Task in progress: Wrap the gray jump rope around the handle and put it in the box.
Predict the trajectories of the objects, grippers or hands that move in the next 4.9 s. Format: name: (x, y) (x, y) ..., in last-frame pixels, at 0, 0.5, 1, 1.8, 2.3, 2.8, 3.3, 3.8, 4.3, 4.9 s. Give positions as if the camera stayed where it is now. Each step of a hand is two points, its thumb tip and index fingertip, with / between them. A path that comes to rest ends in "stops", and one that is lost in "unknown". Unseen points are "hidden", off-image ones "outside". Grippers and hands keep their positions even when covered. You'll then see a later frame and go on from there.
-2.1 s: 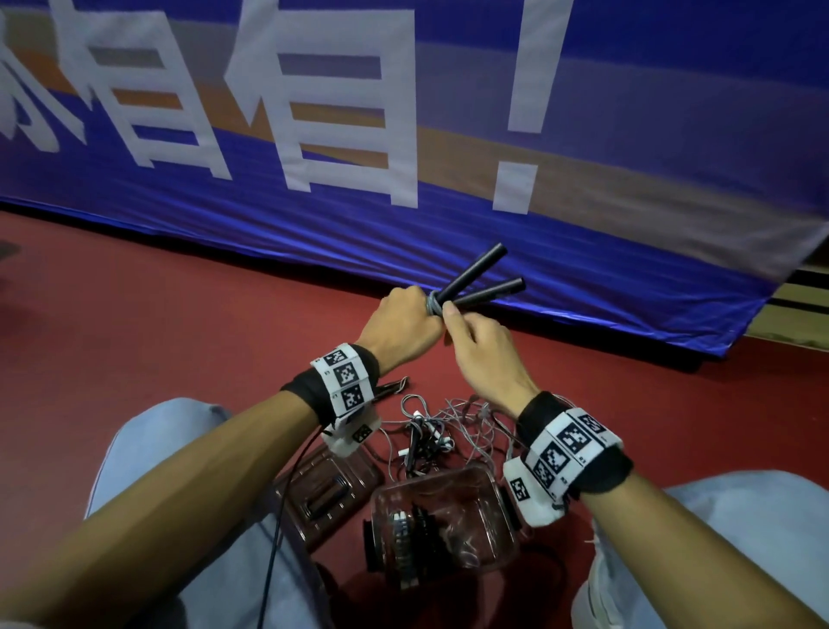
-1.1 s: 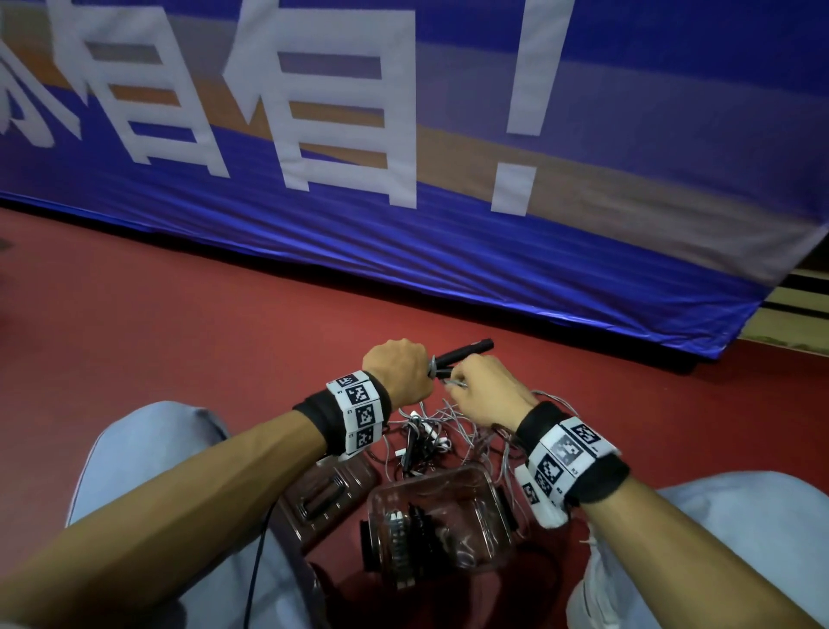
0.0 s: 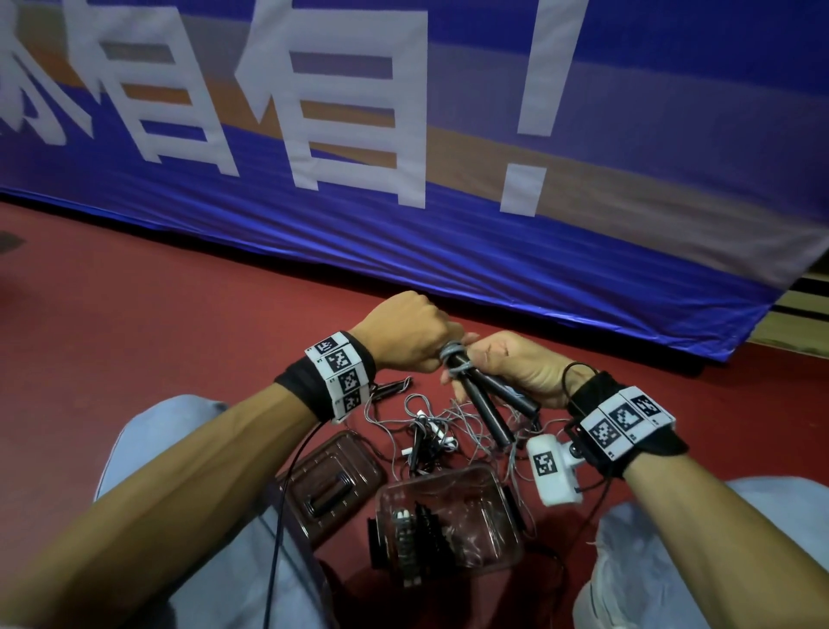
gray jump rope with black handles: (455, 355) (457, 317) (456, 331) (465, 382) (461, 334) (454, 327) (449, 375) (443, 364) (455, 355) (456, 308)
left hand: (453, 343)/(437, 344) (457, 327)/(440, 332) (442, 337)/(430, 343) (442, 363)/(435, 358) (469, 326)/(447, 331) (455, 342)/(429, 339) (427, 375)/(416, 374) (425, 348)/(411, 350) (463, 334)/(438, 343) (444, 331)/(436, 339)
right hand: (465, 358)/(447, 385) (468, 314)/(458, 343) (465, 351)/(471, 383) (459, 361)/(460, 361) (492, 303)/(461, 329) (472, 350)/(459, 358) (449, 392)/(486, 376) (438, 374)/(470, 386) (468, 344)/(453, 387) (476, 308)/(464, 338)

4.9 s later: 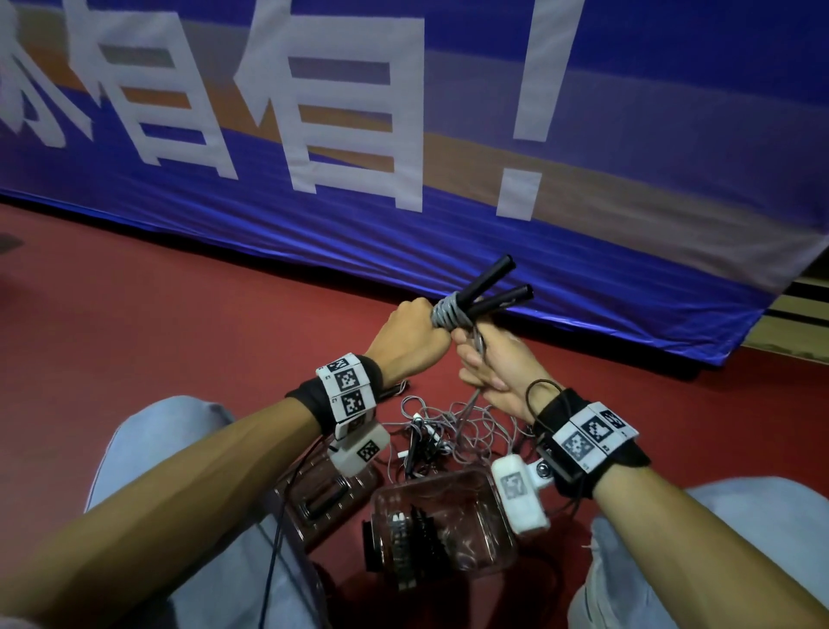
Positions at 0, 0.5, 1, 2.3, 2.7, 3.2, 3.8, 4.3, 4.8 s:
gray jump rope with black handles: (449, 311) (448, 352) (450, 387) (436, 329) (446, 316) (446, 361) (448, 396) (448, 391) (442, 341)
left hand: (437, 333)/(430, 341) (433, 362)/(421, 357) (427, 374)/(417, 374) (453, 303)/(432, 337) (462, 334)/(424, 344) (425, 367)/(411, 362) (433, 376)/(421, 375) (463, 367)/(442, 359) (458, 300)/(428, 327)
right hand: (469, 311)/(457, 341) (467, 373)/(467, 390) (451, 405)/(469, 373) (466, 313)/(442, 358) (475, 322)/(441, 342) (466, 388)/(458, 401) (447, 422)/(463, 406) (451, 423)/(475, 426) (459, 339)/(432, 375)

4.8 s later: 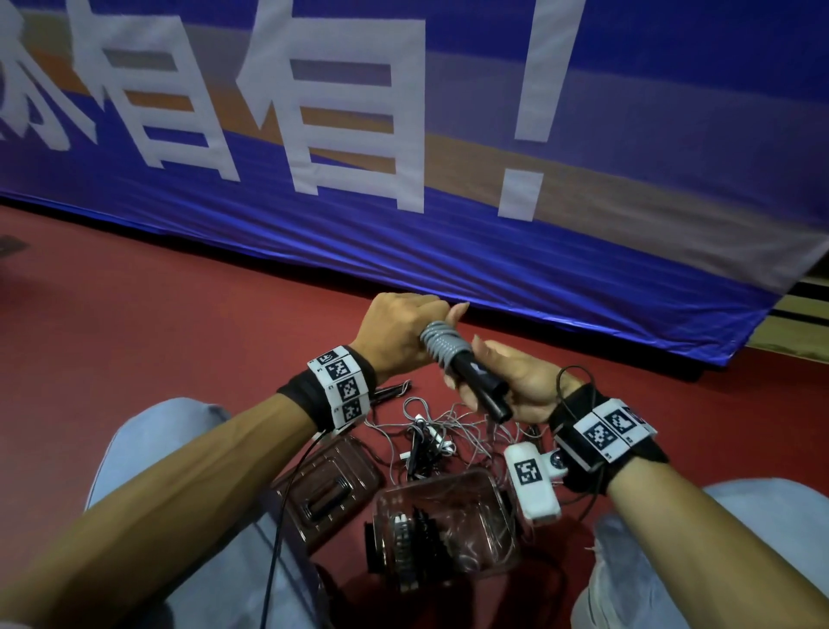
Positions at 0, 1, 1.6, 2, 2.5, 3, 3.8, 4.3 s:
gray jump rope with black handles: (443, 342) (446, 379) (444, 379) (431, 372) (443, 313) (450, 348) (442, 394) (430, 392)
left hand: (459, 301)/(429, 328) (419, 376)/(406, 371) (420, 352)/(410, 354) (448, 330)/(418, 334) (429, 332)/(421, 341) (425, 359)/(414, 361) (411, 385)/(401, 383) (427, 372)/(413, 364)
right hand: (460, 340)/(434, 376) (460, 380)/(472, 393) (453, 402)/(461, 381) (438, 388)/(431, 412) (476, 314)/(455, 339) (471, 366)/(460, 364) (452, 414)/(476, 380) (420, 424)/(436, 427)

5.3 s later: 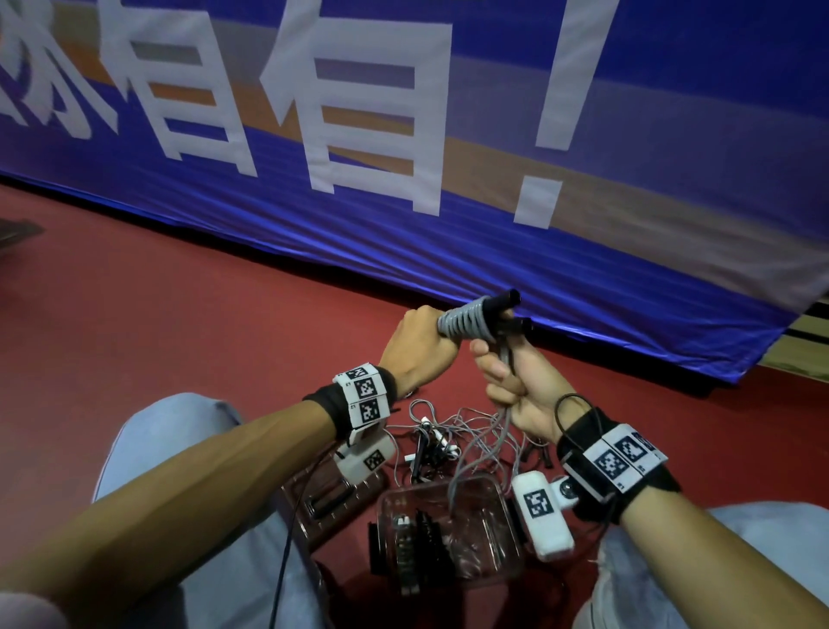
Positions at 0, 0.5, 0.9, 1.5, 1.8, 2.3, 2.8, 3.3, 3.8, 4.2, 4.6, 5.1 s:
gray jump rope with black handles: (464, 320) (462, 377) (454, 408) (445, 387) (445, 368) (458, 343) (460, 329) (450, 376) (445, 378) (448, 376) (448, 373) (463, 322)
left hand: (450, 337)/(443, 347) (434, 379)/(421, 378) (420, 395)/(414, 392) (427, 354)/(426, 351) (440, 338)/(434, 333) (455, 304)/(430, 318) (435, 347)/(424, 346) (419, 376)/(404, 375) (416, 352)/(412, 352) (430, 345)/(426, 340) (455, 341)/(440, 337) (438, 338)/(429, 339)
right hand: (495, 317)/(481, 346) (480, 403)/(469, 398) (477, 425)/(493, 416) (438, 422)/(452, 423) (443, 388)/(438, 411) (487, 333)/(445, 364) (490, 340)/(475, 343) (479, 399)/(484, 412) (452, 399)/(483, 402) (441, 410)/(453, 402) (450, 394)/(447, 416) (495, 316)/(471, 347)

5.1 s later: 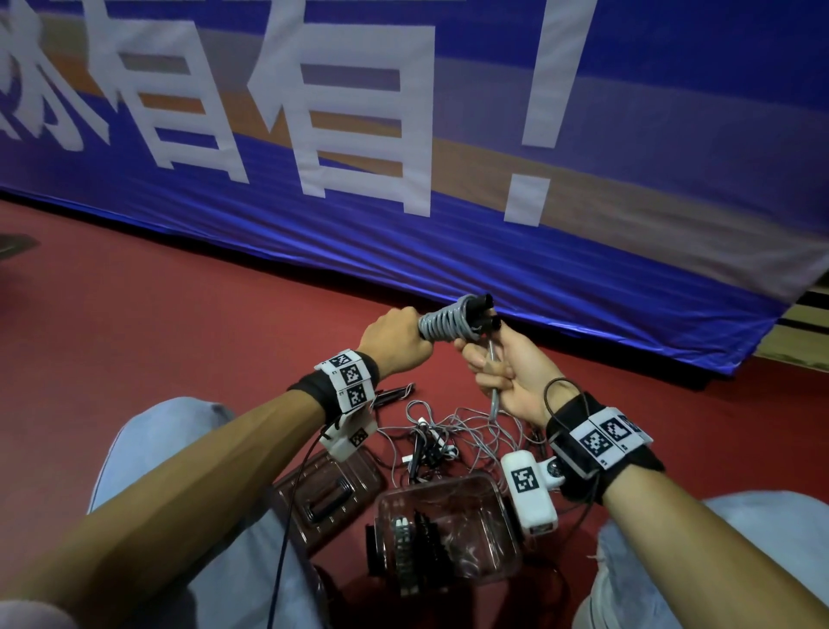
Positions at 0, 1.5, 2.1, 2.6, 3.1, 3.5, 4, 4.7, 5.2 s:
gray jump rope with black handles: (449, 322) (431, 378) (430, 257) (429, 333) (486, 404) (479, 395) (492, 395) (487, 356) (485, 349)
left hand: (426, 338)/(418, 339) (406, 374)/(392, 376) (442, 297)/(427, 313) (399, 348)/(392, 355) (452, 385)/(439, 390) (442, 382)/(433, 392) (461, 379)/(459, 383) (473, 343)/(473, 350) (479, 347)/(475, 348)
right hand: (481, 315)/(457, 345) (540, 276)/(529, 293) (521, 333)/(512, 335) (461, 337)/(461, 350) (460, 344)/(466, 371) (459, 364)/(465, 347) (477, 335)/(476, 362) (505, 309)/(498, 336) (513, 312)/(503, 332)

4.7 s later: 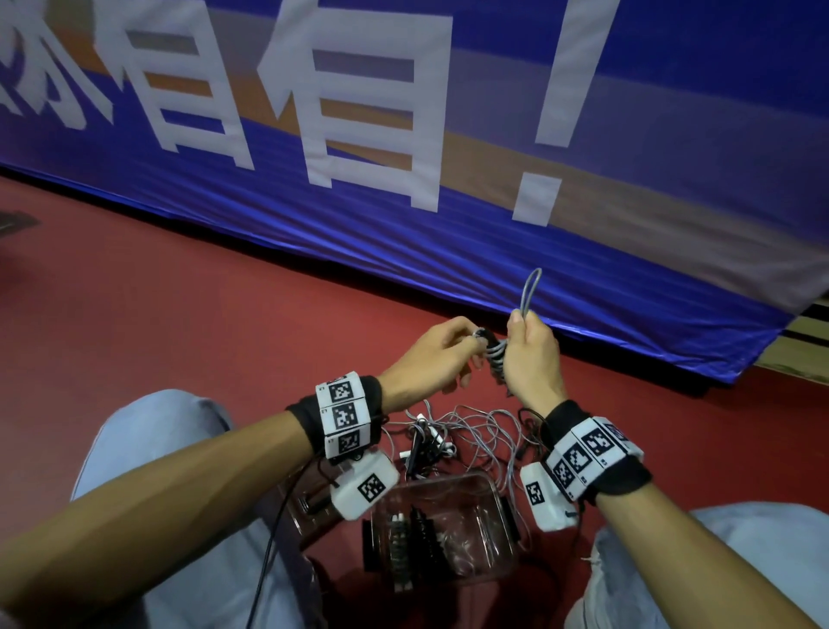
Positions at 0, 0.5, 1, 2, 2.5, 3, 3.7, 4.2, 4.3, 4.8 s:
gray jump rope with black handles: (496, 357) (494, 349) (490, 356) (506, 376) (506, 366) (501, 372) (498, 381) (496, 381) (496, 382) (492, 389)
left hand: (484, 342)/(482, 350) (489, 347)/(486, 348) (474, 338)/(480, 347) (490, 348)/(521, 339) (497, 340)/(503, 309) (485, 331)/(493, 326) (475, 349)/(482, 344) (475, 350)/(481, 347) (474, 350)/(481, 348) (470, 356)/(474, 353)
right hand: (516, 310)/(508, 337) (524, 313)/(513, 333) (510, 313)/(502, 342) (536, 300)/(505, 333) (513, 314)/(491, 330) (509, 313)/(493, 327) (493, 329)/(479, 337) (491, 332)/(471, 343) (489, 333)/(471, 346) (480, 339)/(466, 351)

